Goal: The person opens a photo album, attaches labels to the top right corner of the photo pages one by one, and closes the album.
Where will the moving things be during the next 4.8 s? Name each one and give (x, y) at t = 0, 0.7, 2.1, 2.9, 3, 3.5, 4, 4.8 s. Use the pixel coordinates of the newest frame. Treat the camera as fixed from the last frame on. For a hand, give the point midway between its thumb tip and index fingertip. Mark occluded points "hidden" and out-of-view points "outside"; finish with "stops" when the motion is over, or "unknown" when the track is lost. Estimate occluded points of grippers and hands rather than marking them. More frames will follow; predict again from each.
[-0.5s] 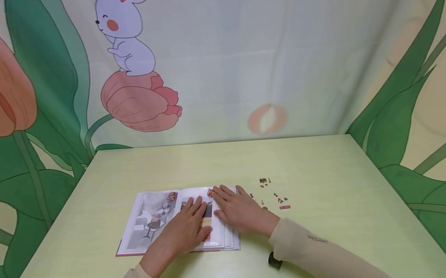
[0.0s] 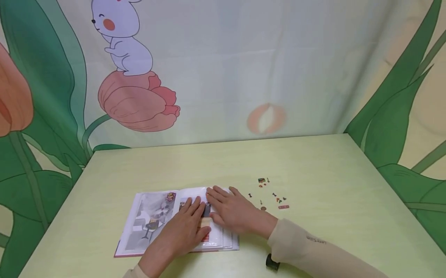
left hand: (204, 207) (204, 207) (204, 207) (203, 207) (203, 207) (202, 206) (177, 196) (142, 206)
right hand: (206, 197) (209, 194) (209, 196) (209, 196) (209, 196) (211, 195) (221, 194) (222, 202)

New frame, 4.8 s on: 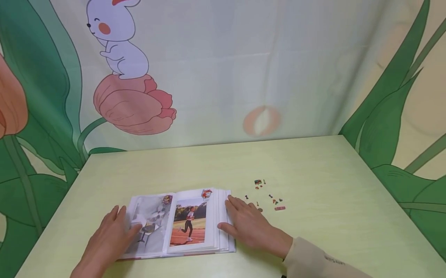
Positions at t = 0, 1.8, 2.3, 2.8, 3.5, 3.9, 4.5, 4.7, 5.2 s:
photo album: (174, 224) (174, 224) (174, 224) (172, 225) (184, 221) (197, 220) stops
right hand: (218, 204) (217, 209) (217, 209) (217, 209) (212, 207) (213, 208) (214, 207) (213, 206) (210, 217)

